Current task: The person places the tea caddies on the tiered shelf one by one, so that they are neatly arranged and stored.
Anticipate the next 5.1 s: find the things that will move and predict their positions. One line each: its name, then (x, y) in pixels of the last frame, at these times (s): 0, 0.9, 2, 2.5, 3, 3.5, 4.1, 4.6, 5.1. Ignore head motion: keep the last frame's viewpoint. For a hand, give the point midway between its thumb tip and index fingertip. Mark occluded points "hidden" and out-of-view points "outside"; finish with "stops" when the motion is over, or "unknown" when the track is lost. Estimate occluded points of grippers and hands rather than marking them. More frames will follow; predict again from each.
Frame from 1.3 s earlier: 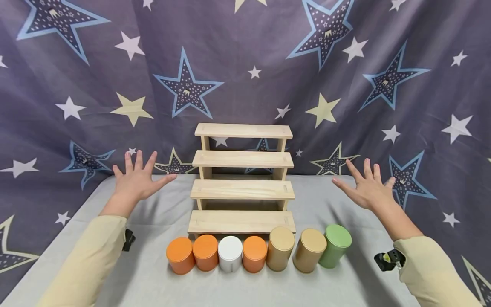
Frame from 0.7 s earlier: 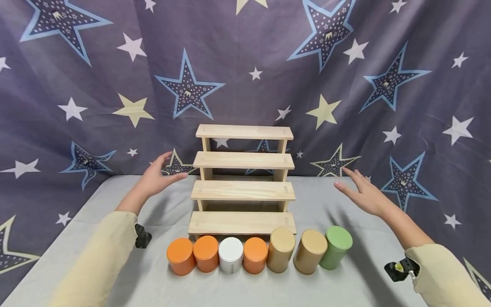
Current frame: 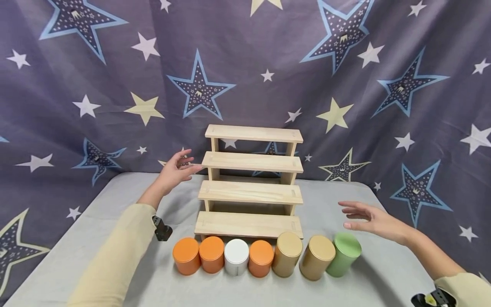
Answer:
green tea caddy: (344, 254) (344, 254) (343, 255) (343, 254) (342, 245) (341, 233) (337, 220) (336, 208) (329, 194)
left hand: (191, 157) (202, 159) stops
right hand: (336, 212) (334, 239) (332, 246) (333, 243) (332, 232) (333, 220) (332, 208) (331, 194) (324, 180)

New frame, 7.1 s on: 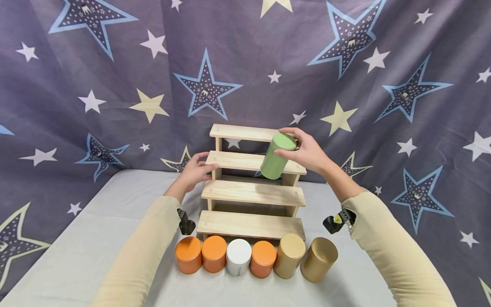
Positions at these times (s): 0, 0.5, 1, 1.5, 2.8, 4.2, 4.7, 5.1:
green tea caddy: (278, 156) (267, 150) (255, 146) (247, 146) (232, 144) stops
right hand: (273, 141) (262, 136) (249, 132) (241, 132) (225, 129) (226, 131) (240, 134) (246, 142)

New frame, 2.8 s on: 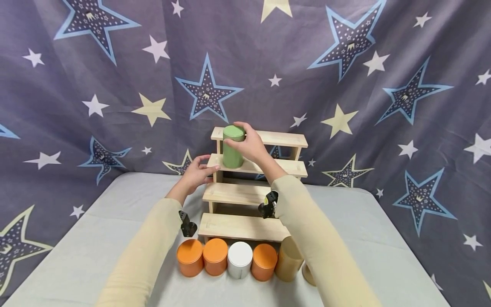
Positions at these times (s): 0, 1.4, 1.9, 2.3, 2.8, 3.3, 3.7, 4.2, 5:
right hand: (226, 131) (227, 134) (241, 136) (247, 145) (264, 162) (283, 184) (296, 197) (306, 221) (317, 249)

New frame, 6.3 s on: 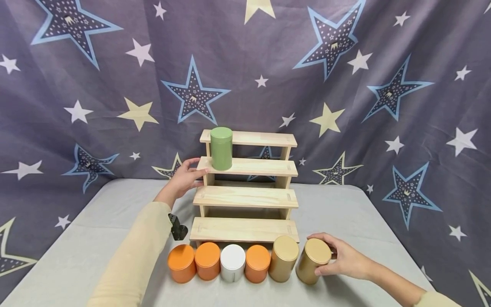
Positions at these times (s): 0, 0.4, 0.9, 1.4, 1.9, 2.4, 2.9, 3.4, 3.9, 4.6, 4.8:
gold tea caddy: (313, 261) (313, 261) (312, 260) (318, 247) (319, 233) (321, 215) (314, 205) (313, 196) (308, 187) (297, 178) (295, 175)
right hand: (306, 252) (307, 251) (306, 247) (311, 233) (314, 221) (317, 203) (310, 193) (309, 184) (304, 174) (293, 165) (290, 163)

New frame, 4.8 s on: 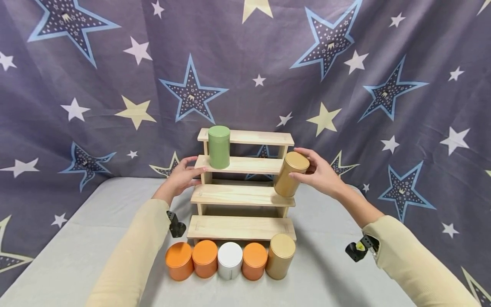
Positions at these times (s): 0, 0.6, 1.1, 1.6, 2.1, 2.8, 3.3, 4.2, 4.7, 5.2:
gold tea caddy: (292, 174) (283, 166) (275, 159) (266, 153) (258, 151) (254, 149) (249, 148) (244, 148) stops
right hand: (287, 161) (279, 152) (269, 146) (261, 139) (254, 139) (250, 135) (244, 134) (240, 135) (243, 135) (252, 142)

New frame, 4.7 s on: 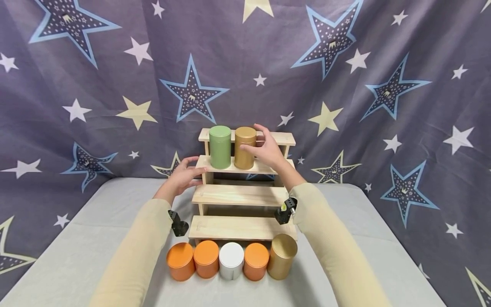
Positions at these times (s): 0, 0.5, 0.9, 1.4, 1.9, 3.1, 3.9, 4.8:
right hand: (244, 135) (253, 142) (256, 147) (259, 156) (263, 168) (280, 234) (279, 248) (274, 247)

